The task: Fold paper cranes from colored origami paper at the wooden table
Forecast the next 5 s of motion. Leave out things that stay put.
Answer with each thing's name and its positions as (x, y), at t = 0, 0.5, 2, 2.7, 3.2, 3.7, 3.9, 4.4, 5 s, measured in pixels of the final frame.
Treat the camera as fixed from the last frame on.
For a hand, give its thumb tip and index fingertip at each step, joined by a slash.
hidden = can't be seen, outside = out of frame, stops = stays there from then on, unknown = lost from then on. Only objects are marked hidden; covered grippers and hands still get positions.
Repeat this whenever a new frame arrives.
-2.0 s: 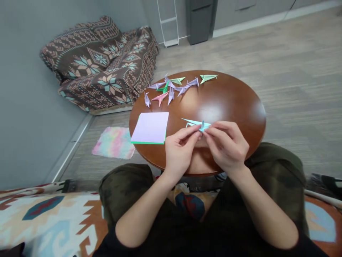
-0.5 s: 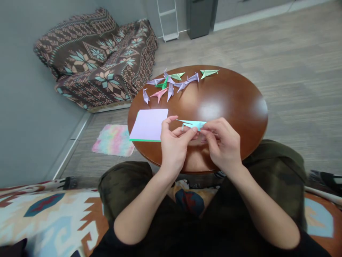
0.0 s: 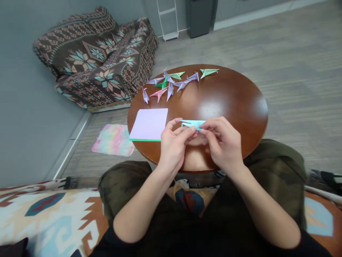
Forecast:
light blue paper crane: (196, 124) (197, 124) (202, 127) (201, 122) (203, 123) (202, 123) (200, 121) (197, 123) (199, 127)
left hand: (198, 128)/(182, 120) (202, 129)/(190, 126) (211, 132)/(202, 136) (198, 128)/(195, 129) (204, 128)/(201, 129) (204, 129)/(201, 131) (196, 125)/(194, 126) (202, 130)/(196, 128) (203, 134)/(198, 125)
right hand: (203, 130)/(201, 132) (203, 131)/(202, 132) (207, 131)/(213, 139) (201, 128)/(202, 129) (203, 129)/(203, 131) (202, 131)/(203, 132) (201, 128)/(201, 130) (200, 128)/(202, 132) (206, 131)/(205, 129)

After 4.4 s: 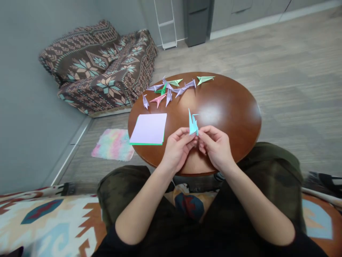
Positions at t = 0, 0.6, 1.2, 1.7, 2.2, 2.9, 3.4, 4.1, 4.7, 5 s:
light blue paper crane: (193, 128) (194, 132) (196, 131) (197, 132) (197, 135) (195, 140) stops
left hand: (198, 133)/(193, 132) (199, 137)/(194, 129) (201, 135)/(195, 132) (201, 136)/(195, 132) (184, 128)/(186, 127) (193, 140)/(196, 144) stops
right hand: (196, 132)/(199, 136) (202, 135)/(200, 133) (201, 136)/(201, 137) (199, 135)/(202, 136) (204, 136)/(205, 140) (198, 140)/(199, 142) stops

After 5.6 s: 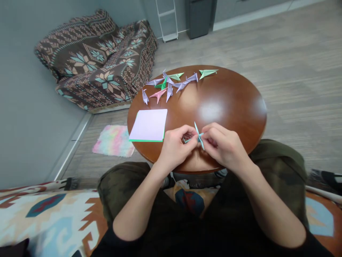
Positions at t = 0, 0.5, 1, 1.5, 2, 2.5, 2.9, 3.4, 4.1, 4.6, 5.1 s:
light blue paper crane: (199, 136) (198, 136) (199, 137) (205, 143) (205, 146) (203, 139) (201, 137) (202, 136) (207, 132) (201, 133) (204, 120)
left hand: (197, 137)/(197, 139) (196, 137)/(197, 139) (197, 136)/(196, 138) (201, 142)/(202, 144) (203, 145)/(206, 146) (200, 139)/(200, 142) (195, 138)/(201, 139) (199, 141)/(203, 142) (202, 143)/(206, 143) (195, 136)/(200, 136) (176, 118)/(174, 122)
right hand: (202, 139)/(206, 144) (201, 137)/(202, 140) (202, 136)/(203, 138) (206, 141)/(207, 141) (200, 142)/(207, 145) (203, 137)/(205, 138) (201, 135)/(205, 136) (201, 135)/(205, 136) (204, 138)/(210, 136) (203, 133)/(203, 134) (211, 125)/(212, 126)

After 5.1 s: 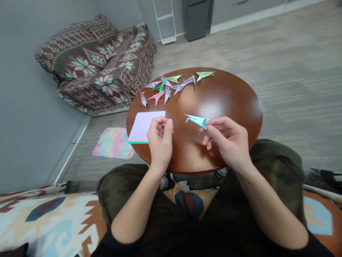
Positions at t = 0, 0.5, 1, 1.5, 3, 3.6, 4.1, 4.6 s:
light blue paper crane: (200, 121) (196, 134) (194, 135) (195, 134) (192, 136) (196, 134) (203, 123) (192, 128)
left hand: (172, 120)/(171, 124) (196, 135)/(193, 131) (196, 134)/(193, 134) (197, 132)/(194, 131) (195, 133)/(190, 135) (198, 135)/(196, 133) (189, 126)/(179, 119) (194, 129)/(181, 130)
right hand: (206, 127)/(207, 128) (196, 138)/(204, 132) (197, 138)/(201, 137) (199, 134)/(202, 135) (198, 137)/(197, 145) (202, 136)/(202, 133) (211, 129)/(207, 128) (200, 137)/(193, 137)

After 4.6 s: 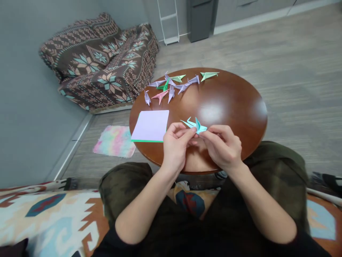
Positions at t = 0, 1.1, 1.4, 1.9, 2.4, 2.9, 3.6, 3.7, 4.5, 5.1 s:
left hand: (200, 128)/(186, 129) (201, 129)/(194, 129) (196, 127)/(192, 126) (194, 126)/(195, 126) (195, 127)/(194, 124) (192, 130)/(193, 130) (194, 128)/(194, 125) (194, 128)/(194, 124) (201, 129)/(198, 128) (199, 133)/(196, 130)
right hand: (205, 136)/(198, 136) (204, 132)/(202, 135) (206, 128)/(207, 126) (198, 134)/(200, 134) (201, 132)/(199, 131) (201, 136)/(199, 134) (204, 132)/(203, 132) (203, 132)/(202, 131) (206, 133)/(203, 131) (207, 132)/(204, 132)

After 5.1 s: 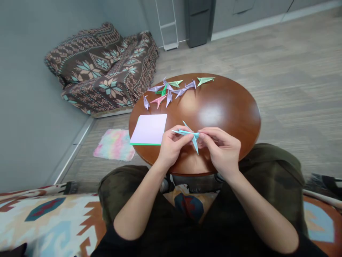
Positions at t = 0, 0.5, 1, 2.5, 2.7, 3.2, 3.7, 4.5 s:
light blue paper crane: (193, 136) (191, 137) (193, 136) (195, 138) (197, 139) (197, 140) (197, 141) (197, 143)
left hand: (193, 136)/(191, 133) (194, 136)/(190, 135) (194, 138)/(191, 136) (193, 137)/(193, 139) (194, 139)/(195, 140) (194, 140)/(195, 140) (194, 140)/(195, 141) (195, 142)/(196, 144)
right hand: (200, 135)/(198, 135) (198, 137)/(193, 139) (197, 138)/(197, 135) (199, 138)/(197, 139) (201, 138)/(199, 138) (205, 140)/(195, 141) (202, 141)/(198, 142) (203, 143)/(200, 145)

